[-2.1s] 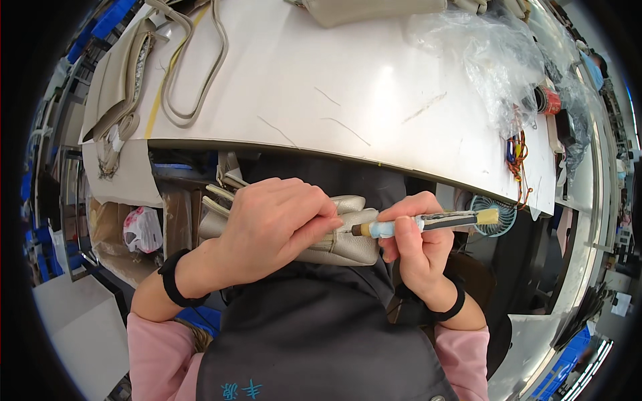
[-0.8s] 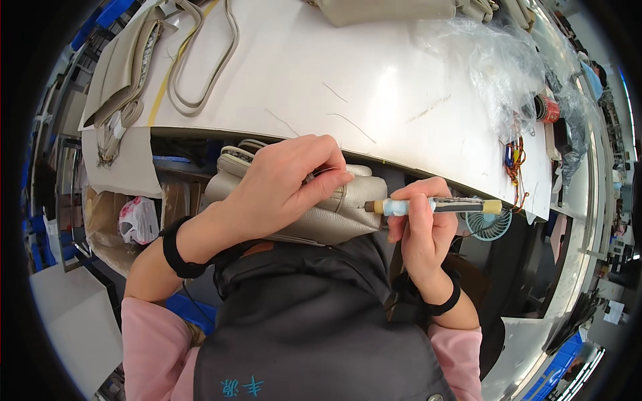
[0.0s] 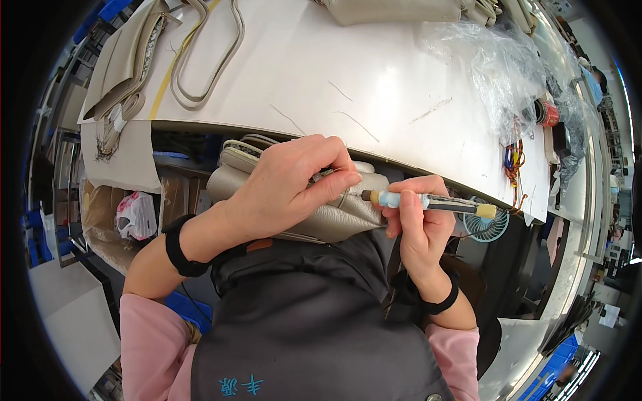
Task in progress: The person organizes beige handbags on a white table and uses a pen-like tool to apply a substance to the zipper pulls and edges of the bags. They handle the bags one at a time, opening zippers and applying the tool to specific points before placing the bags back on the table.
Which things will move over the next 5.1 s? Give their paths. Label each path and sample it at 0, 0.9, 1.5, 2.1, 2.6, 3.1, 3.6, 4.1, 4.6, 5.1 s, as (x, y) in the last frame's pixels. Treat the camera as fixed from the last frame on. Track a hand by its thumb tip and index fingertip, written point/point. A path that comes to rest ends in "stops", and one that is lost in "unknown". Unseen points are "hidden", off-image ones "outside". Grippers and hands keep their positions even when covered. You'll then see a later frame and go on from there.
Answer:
pen-like tool: (426, 203) (454, 208) (544, 247) (542, 210) (545, 208) (550, 227) (525, 193) (503, 183) (507, 164) (556, 205)
beige handbag: (301, 198) (303, 196) (239, 166) outside outside stops
beige handbag: (391, 9) (391, 9) (391, 9) (391, 9) (386, 23) (383, 107) (375, 115) (378, 144) (383, 140) (429, 141)
left hand: (345, 176)/(342, 174) (332, 182)/(342, 142) (204, 173)/(181, 117) outside (372, 81)/(369, 27) (385, 58)/(389, 15) (347, 50)/(337, 27) (326, 92)/(320, 69) (305, 157)/(354, 132) (341, 147)/(375, 111)
right hand: (402, 192)/(397, 190) (446, 196)/(433, 188) (539, 231)/(553, 220) (547, 201)/(533, 192) (552, 201)/(537, 189) (558, 224)/(549, 193) (511, 171)/(527, 153) (467, 169)/(502, 141) (481, 139)/(508, 123) (555, 167)/(569, 151)

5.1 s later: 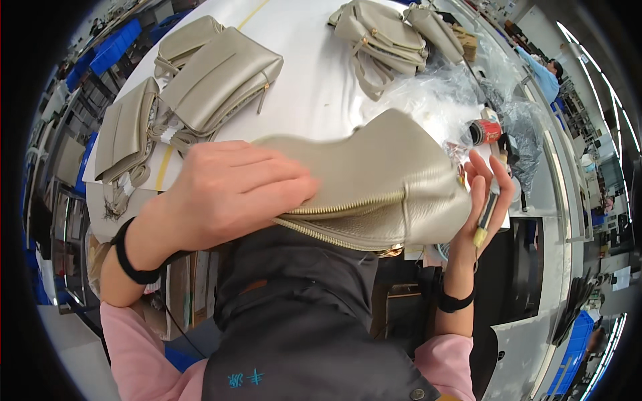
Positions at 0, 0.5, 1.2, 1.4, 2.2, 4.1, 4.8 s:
pen-like tool: (488, 209) (387, 232) (360, 234) (359, 234) (368, 244) (385, 237) (394, 264)
beige handbag: (366, 190) (288, 245) (285, 246) (286, 247) (286, 244) (292, 246) (282, 255)
left hand: (290, 207)/(304, 185) (272, 242)/(276, 222) (298, 248)/(306, 223) (301, 237)/(304, 225) (297, 232)/(298, 222) (282, 242)/(301, 223) (300, 236)/(308, 231)
right hand: (478, 179)/(491, 161) (357, 233)/(371, 207) (336, 235)/(339, 214) (337, 236)/(339, 216) (347, 236)/(347, 211) (369, 233)/(363, 221) (379, 256)/(374, 245)

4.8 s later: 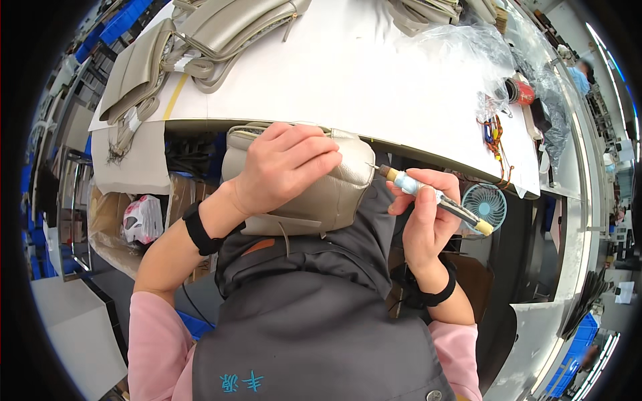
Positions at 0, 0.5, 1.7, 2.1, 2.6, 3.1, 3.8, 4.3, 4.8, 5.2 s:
pen-like tool: (435, 198) (404, 176) (414, 178) (442, 181) (450, 180) (444, 169) (477, 166) (554, 209) (514, 167) (513, 163)
beige handbag: (301, 182) (296, 187) (297, 187) (300, 183) (301, 184) (303, 186) (303, 186) (271, 32) (216, 6) outside
left hand: (323, 162)/(334, 153) (322, 144)/(316, 144) (314, 140)/(314, 130) (317, 180)/(336, 173) (321, 175)/(330, 168) (298, 142)/(289, 134) (269, 163)/(259, 156) outside (167, 29)/(174, 29) (192, 0)/outside
right hand: (418, 187)/(412, 173) (377, 166)/(373, 162) (390, 167)/(386, 158) (435, 163)/(419, 156) (444, 166)/(428, 154) (437, 156)/(424, 131) (480, 158)/(467, 127) (564, 214)/(560, 166) (514, 155)/(507, 130) (509, 152)/(505, 132)

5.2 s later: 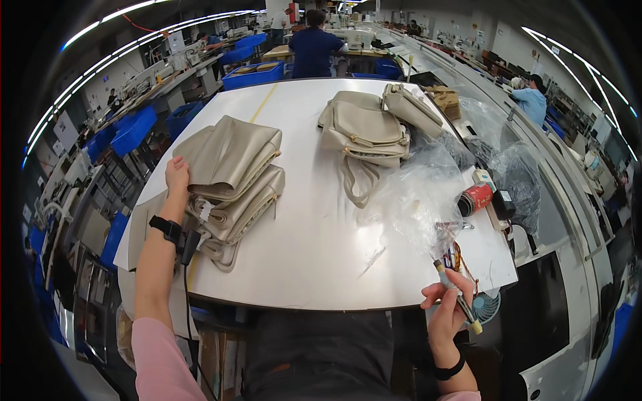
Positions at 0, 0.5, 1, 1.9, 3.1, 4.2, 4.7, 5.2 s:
pen-like tool: (457, 296) (473, 292) (481, 287) (479, 289) (439, 337) (401, 315) (410, 310) (390, 334)
beige handbag: (231, 155) (261, 154) stops
beige handbag: (365, 122) (365, 122) (361, 119) (358, 111) (323, 362) (298, 341) (306, 348) (302, 355)
left hand: (186, 163)/(181, 157) (327, 157)/(338, 142) (349, 163)/(354, 155) (340, 141)/(342, 137) (336, 381)/(333, 355) (276, 335)/(267, 296) (276, 353)/(272, 328) outside/(334, 381)
right hand: (451, 289)/(448, 271) (466, 283)/(463, 269) (472, 277)/(469, 266) (469, 278)/(467, 267) (414, 346)/(440, 302) (379, 316)/(381, 297) (390, 310)/(395, 290) (361, 329)/(366, 309)

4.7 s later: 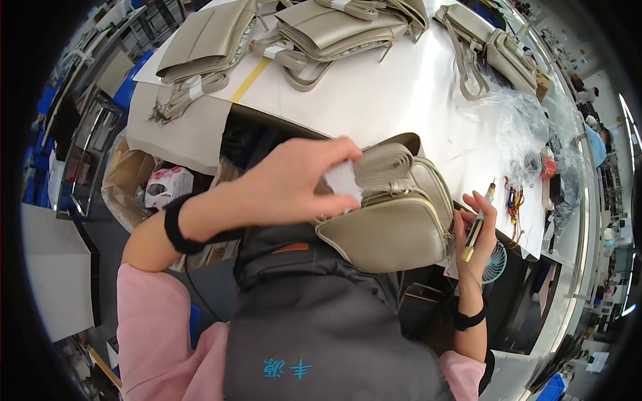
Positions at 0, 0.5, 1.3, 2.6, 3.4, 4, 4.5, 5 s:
pen-like tool: (478, 223) (495, 228) (495, 243) (475, 218) (459, 208) (455, 208) (455, 208) (487, 222)
beige handbag: (391, 211) (392, 216) (410, 222) (395, 217) (390, 210) (389, 209) (389, 209) (400, 211)
left hand: (348, 206)/(356, 169) (358, 295)/(401, 267) (383, 198)/(396, 178) (390, 197)/(384, 188) (382, 191)/(379, 188) unknown
right hand: (457, 214)/(475, 195) (459, 212)/(488, 189) (452, 215)/(500, 206) (464, 203)/(451, 197) (428, 195)/(431, 191) (425, 195)/(430, 190) (426, 196)/(430, 190) (473, 205)/(463, 207)

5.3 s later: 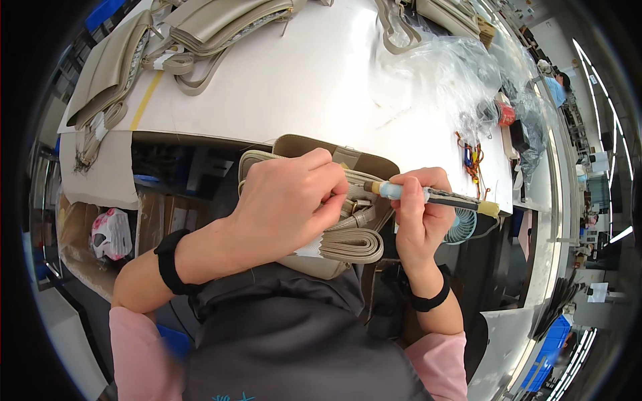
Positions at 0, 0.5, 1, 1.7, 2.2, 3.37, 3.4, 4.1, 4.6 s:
pen-like tool: (434, 197) (426, 197) (425, 198) (513, 218) (511, 251) (377, 251) (376, 251) (380, 238) (380, 236)
beige handbag: (323, 206) (322, 205) (322, 205) (328, 214) (298, 208) (293, 221) (292, 221) (297, 216) (298, 214)
left hand: (330, 196)/(330, 195) (326, 195)/(326, 196) (325, 195)/(326, 196) (370, 206)/(361, 188) (208, 162)/(213, 171) (329, 220)/(331, 196) (329, 217)/(332, 194) (286, 182)/(296, 139) (312, 205)/(312, 198)
right hand: (410, 178)/(397, 185) (390, 181)/(393, 183) (388, 181)/(391, 184) (527, 213)/(504, 194) (516, 233)/(518, 197) (321, 276)/(363, 225) (322, 276)/(363, 224) (325, 259)/(365, 213) (331, 260)/(365, 208)

